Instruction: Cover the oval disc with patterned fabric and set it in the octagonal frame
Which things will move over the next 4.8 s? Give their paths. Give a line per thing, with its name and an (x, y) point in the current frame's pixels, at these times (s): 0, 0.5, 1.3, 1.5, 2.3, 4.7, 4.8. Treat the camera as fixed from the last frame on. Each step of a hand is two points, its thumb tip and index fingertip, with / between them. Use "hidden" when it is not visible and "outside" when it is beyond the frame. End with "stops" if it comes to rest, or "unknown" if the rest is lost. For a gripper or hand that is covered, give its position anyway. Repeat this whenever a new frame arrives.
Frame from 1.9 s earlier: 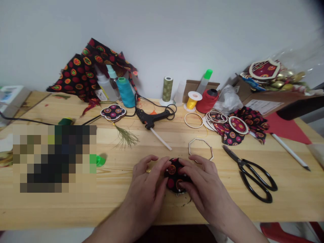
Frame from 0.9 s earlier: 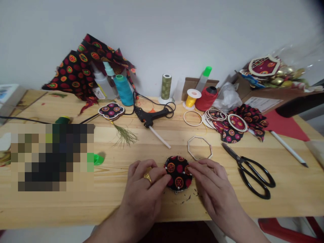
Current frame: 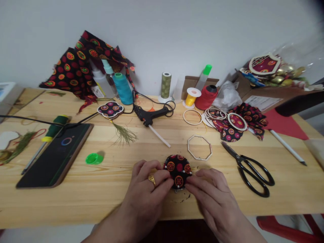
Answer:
translucent glue bottle: (178, 88) (178, 88) (178, 88) (178, 88) (178, 88) (203, 193) (207, 195)
left hand: (161, 181)/(177, 182) (161, 180)/(177, 182) (158, 176)/(169, 164) unknown
right hand: (201, 192)/(184, 187) (199, 190)/(183, 182) (209, 158)/(200, 147) (207, 135)/(199, 127) (173, 86)/(180, 89) (200, 200)/(199, 192) (199, 188)/(201, 184)

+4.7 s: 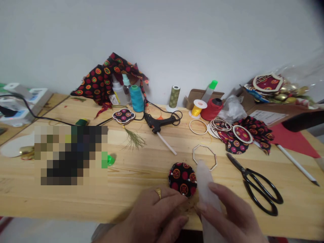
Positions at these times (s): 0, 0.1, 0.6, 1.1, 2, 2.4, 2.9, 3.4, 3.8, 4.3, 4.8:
translucent glue bottle: (209, 201) (212, 204) (212, 185) (204, 178) (205, 175) (202, 177) (223, 170) (220, 171) (217, 172) (222, 174) (228, 179)
left hand: (181, 214)/(191, 200) (180, 211)/(186, 203) (183, 205)/(187, 192) (183, 205)/(186, 188) (182, 203)/(186, 190) (182, 202)/(186, 189) (182, 203)/(186, 191) (183, 201)/(187, 184) (187, 204)/(187, 184) (187, 203)/(187, 184) (186, 201)/(187, 183)
right hand: (206, 208)/(205, 200) (205, 196)/(206, 193) (195, 182)/(196, 172) (190, 176)/(190, 168) (191, 173)/(192, 165) (189, 175)/(191, 168) (207, 167)/(207, 164) unknown

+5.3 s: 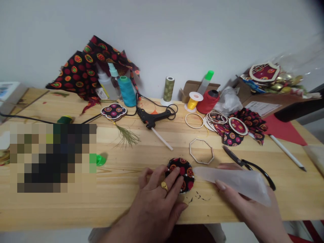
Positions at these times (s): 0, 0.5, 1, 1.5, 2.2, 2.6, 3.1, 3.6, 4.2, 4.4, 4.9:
translucent glue bottle: (237, 182) (245, 192) (244, 198) (245, 202) (251, 195) (219, 203) (220, 209) (208, 192) (202, 190) (205, 192) (207, 198)
left hand: (184, 197)/(184, 179) (184, 196)/(184, 179) (182, 195)/(184, 179) (181, 195)/(184, 179) (164, 194)/(173, 182) (160, 195)/(170, 189) (156, 195)/(172, 187) (157, 197)/(169, 189) (159, 198)/(171, 187) (158, 199)/(170, 188) (157, 190)/(169, 180)
right hand: (218, 177)/(220, 171) (224, 188)/(224, 179) (224, 195)/(224, 183) (221, 200)/(221, 188) (228, 192)/(225, 181) (200, 202)/(201, 190) (202, 208)/(201, 195) (192, 191)/(194, 179) (186, 191)/(188, 178) (189, 192)/(190, 180) (189, 198)/(191, 186)

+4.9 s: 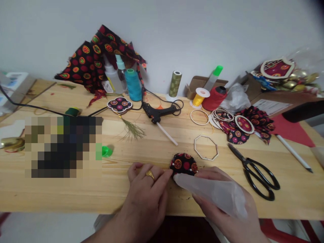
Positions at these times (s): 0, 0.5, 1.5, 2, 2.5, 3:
translucent glue bottle: (214, 191) (216, 192) (227, 200) (243, 193) (243, 196) (249, 191)
left hand: (162, 182)/(175, 174) (162, 183)/(174, 177) (164, 185)/(176, 180) (166, 189)/(179, 184) stops
right hand: (195, 191)/(197, 179) (197, 192)/(198, 180) (206, 201)/(208, 186) (222, 195)/(222, 182) (223, 192)/(223, 183) (228, 187)/(231, 180)

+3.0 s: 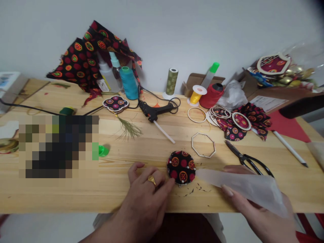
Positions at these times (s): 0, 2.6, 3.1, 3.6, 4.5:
translucent glue bottle: (244, 187) (181, 85) (181, 87) (184, 85) (184, 85)
right hand: (224, 184)/(227, 176) (177, 84)/(181, 80) (180, 85)/(185, 80) (211, 93)/(210, 106) (216, 143)/(213, 149)

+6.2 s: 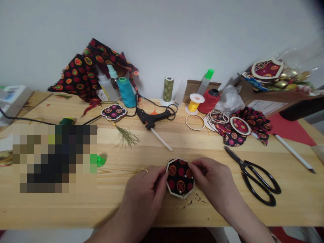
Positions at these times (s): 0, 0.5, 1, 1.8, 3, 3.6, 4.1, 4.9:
left hand: (166, 174)/(170, 172) (164, 172)/(168, 170) (173, 192)/(164, 159) (171, 191)/(169, 159) (172, 190)/(173, 161) (172, 189)/(172, 161) (173, 192)/(169, 159) (163, 178)/(172, 172)
right hand: (192, 163)/(189, 170) (191, 163)/(188, 170) (189, 182)/(194, 155) (191, 191)/(190, 159) (190, 190)/(189, 159) (191, 199)/(186, 184) (194, 194)/(184, 192) (202, 169)/(202, 178)

